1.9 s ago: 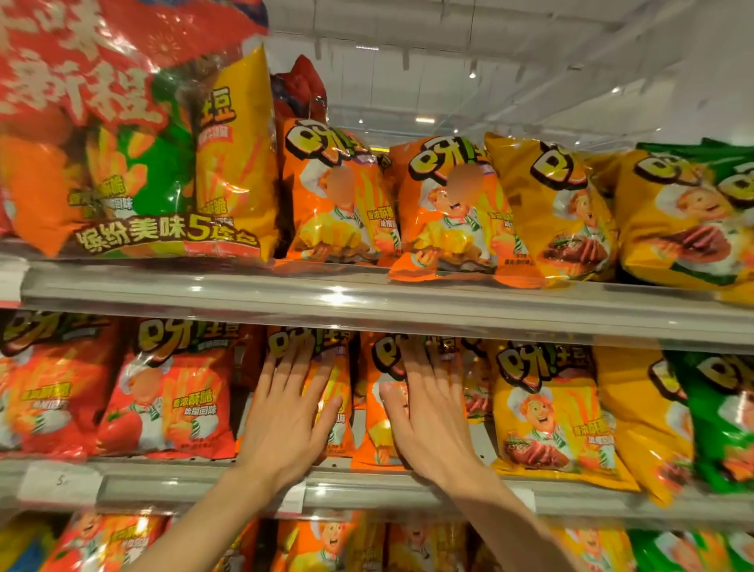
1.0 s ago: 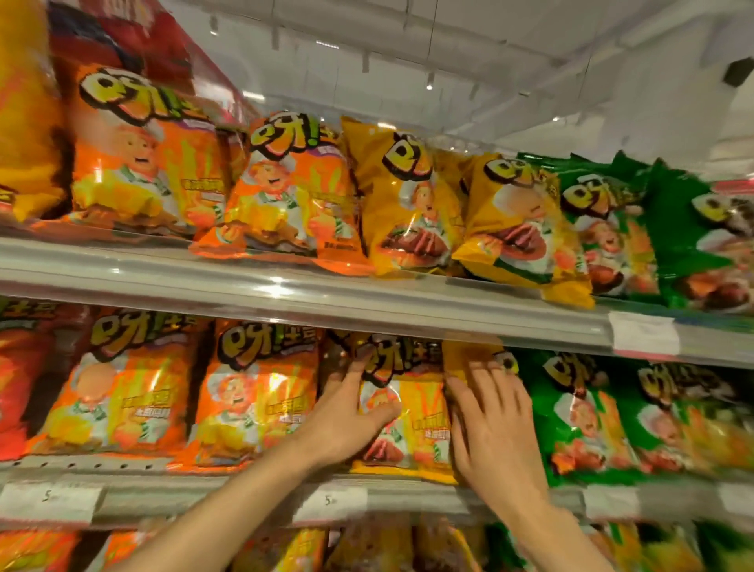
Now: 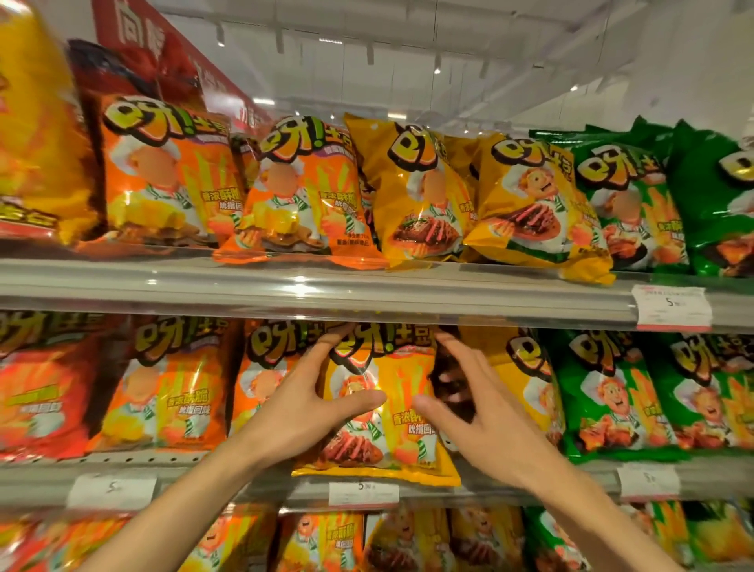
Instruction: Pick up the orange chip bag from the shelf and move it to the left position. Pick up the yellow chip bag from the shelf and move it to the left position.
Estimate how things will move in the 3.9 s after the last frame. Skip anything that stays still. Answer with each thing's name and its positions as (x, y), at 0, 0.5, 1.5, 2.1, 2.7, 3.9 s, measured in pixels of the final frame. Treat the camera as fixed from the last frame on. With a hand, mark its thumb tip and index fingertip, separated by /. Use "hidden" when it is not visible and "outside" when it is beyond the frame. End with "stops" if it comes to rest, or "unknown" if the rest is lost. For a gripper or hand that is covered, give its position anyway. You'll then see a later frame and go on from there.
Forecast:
yellow chip bag: (377, 403) (398, 412) (402, 386) (391, 392) stops
yellow chip bag: (518, 383) (518, 383) (518, 383) (518, 383) (518, 383) (517, 401)
left hand: (380, 397)/(349, 321) (393, 414)/(369, 329) (316, 381)/(309, 350) (313, 381)/(303, 350) (355, 373)/(349, 354) (534, 391)/(458, 324)
right hand: (416, 400)/(433, 331) (409, 441)/(432, 330) (364, 407)/(387, 358) (362, 403)/(378, 355) (412, 381)/(419, 343) (569, 386)/(562, 340)

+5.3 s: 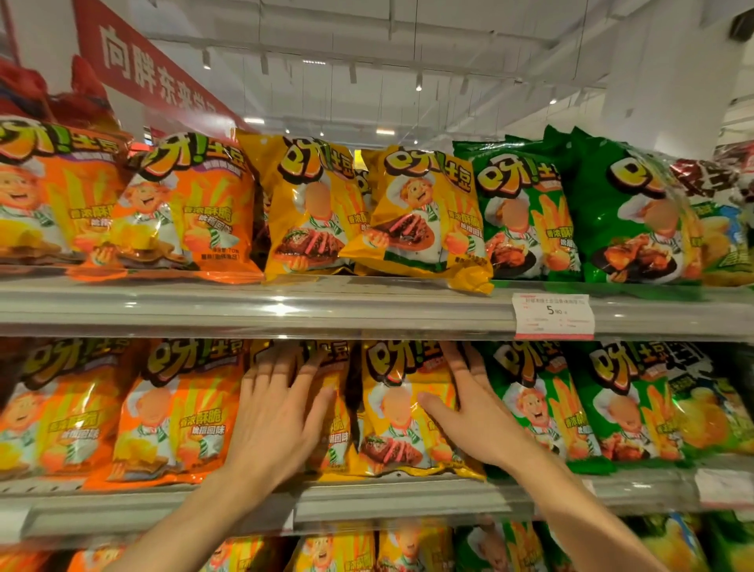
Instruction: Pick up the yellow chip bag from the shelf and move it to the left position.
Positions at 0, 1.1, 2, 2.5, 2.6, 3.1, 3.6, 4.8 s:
green chip bag with chef: (540, 403) (524, 407) (522, 411) (533, 408) (522, 408) stops
green chip bag with chef: (627, 403) (627, 403) (627, 403) (598, 404) (598, 403) (603, 405) (617, 406) (625, 405)
left hand: (325, 388)/(310, 369) (491, 417)/(484, 378) (527, 384)/(511, 356) (557, 386)/(556, 360) (599, 388)/(604, 359) (648, 375)/(624, 349) (626, 388)/(610, 345) outside
right hand: (419, 394)/(438, 339) (557, 385)/(558, 360) (558, 411)/(555, 355) (631, 388)/(632, 351) (651, 383)/(658, 345) (653, 405)/(658, 343) (680, 399)/(681, 339) outside

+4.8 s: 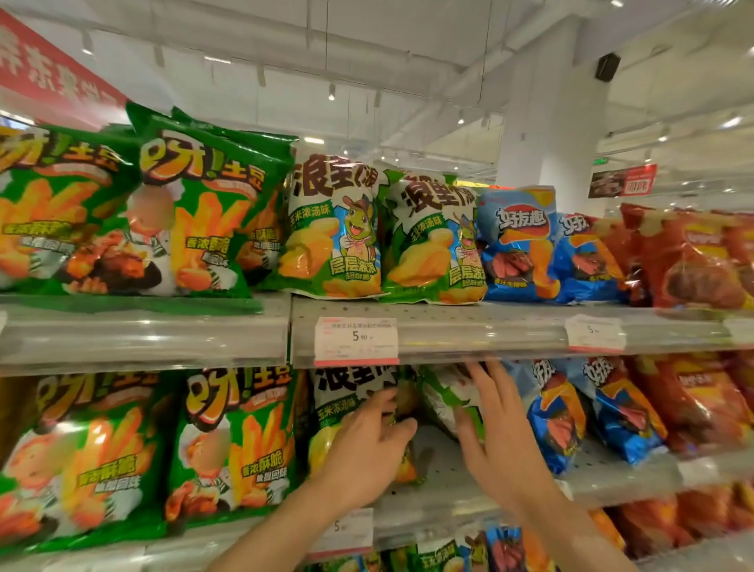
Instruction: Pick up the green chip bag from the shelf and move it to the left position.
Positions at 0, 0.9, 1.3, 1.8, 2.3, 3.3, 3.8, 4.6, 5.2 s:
green and white chip bag with cartoon mascot: (353, 425) (361, 426) (361, 426) (361, 426) (376, 423) (380, 420) (375, 421) (379, 443) (411, 460)
green and white chip bag with cartoon mascot: (454, 403) (468, 419) (466, 434) (483, 421) (459, 424) (486, 413) stops
left hand: (415, 414)/(400, 380) (441, 378)/(413, 368) (439, 365)/(386, 353) (443, 390)/(417, 355) (388, 410)/(369, 378) (358, 415)/(342, 381) (350, 403)/(335, 371) (356, 417)/(352, 376) (389, 443)/(372, 382)
right hand: (460, 401)/(462, 355) (494, 392)/(488, 366) (476, 385)/(462, 374) (495, 374)/(496, 358) (435, 423)/(444, 372) (392, 437)/(399, 380) (393, 421)/(401, 384) (396, 423)/(404, 380) (436, 464)/(426, 381)

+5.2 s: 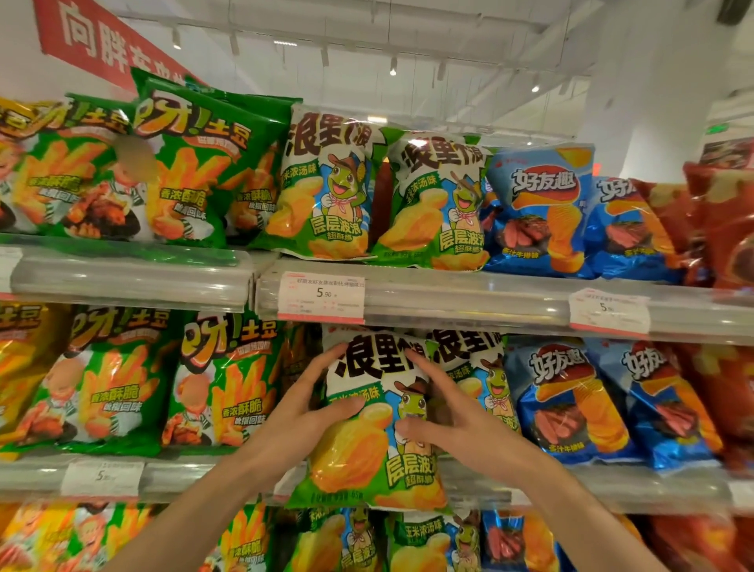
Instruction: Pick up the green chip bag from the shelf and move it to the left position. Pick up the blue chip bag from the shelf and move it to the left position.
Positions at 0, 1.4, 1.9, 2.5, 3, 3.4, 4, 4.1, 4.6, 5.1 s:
green and white chip bag with cartoon mascot: (371, 422) (350, 390) (348, 391) (347, 389) (331, 390) stops
green and white chip bag with cartoon mascot: (474, 387) (459, 392) stops
blue chip bag: (662, 403) (662, 403) (662, 403) (662, 403) (662, 403) (655, 396) (647, 400) (650, 401) (662, 399) (662, 399)
left hand: (360, 405)/(350, 345) (383, 381)/(381, 344) (386, 383)/(374, 340) (393, 384)/(375, 340) (568, 399)/(547, 363) (573, 400)/(543, 357) (537, 381)/(523, 349) (534, 381)/(523, 349) (528, 376)/(521, 345) (539, 374)/(542, 342)
right hand: (395, 429)/(404, 349) (442, 377)/(463, 334) (427, 391)/(453, 337) (425, 377)/(450, 334) (609, 379)/(603, 356) (642, 412)/(621, 385) (639, 399)/(620, 380) (637, 394)/(620, 378) (599, 428)/(591, 382) (598, 395)/(613, 342)

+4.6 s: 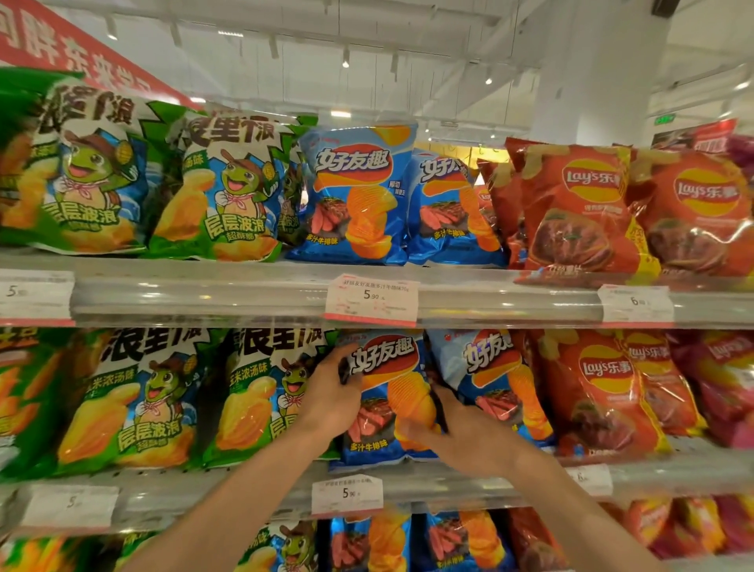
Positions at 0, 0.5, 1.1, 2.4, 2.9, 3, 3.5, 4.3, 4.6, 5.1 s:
blue chip bag: (389, 399) (398, 395) (413, 396) (389, 393) (386, 394) (391, 391) (391, 391) (391, 391) (400, 393) (393, 391)
left hand: (356, 372)/(356, 339) (365, 369)/(368, 335) (407, 392)/(384, 328) (311, 374)/(306, 333) (322, 376)/(315, 337) (357, 380)/(354, 351) (501, 399)/(482, 355) (502, 404)/(469, 323) (415, 375)/(409, 347) (426, 386)/(413, 348)
right hand: (399, 425)/(426, 375) (403, 389)/(444, 331) (419, 384)/(436, 324) (352, 388)/(372, 340) (371, 373)/(390, 335) (419, 365)/(429, 334) (517, 392)/(516, 353) (528, 388)/(521, 344) (484, 382)/(491, 339) (457, 378)/(472, 344)

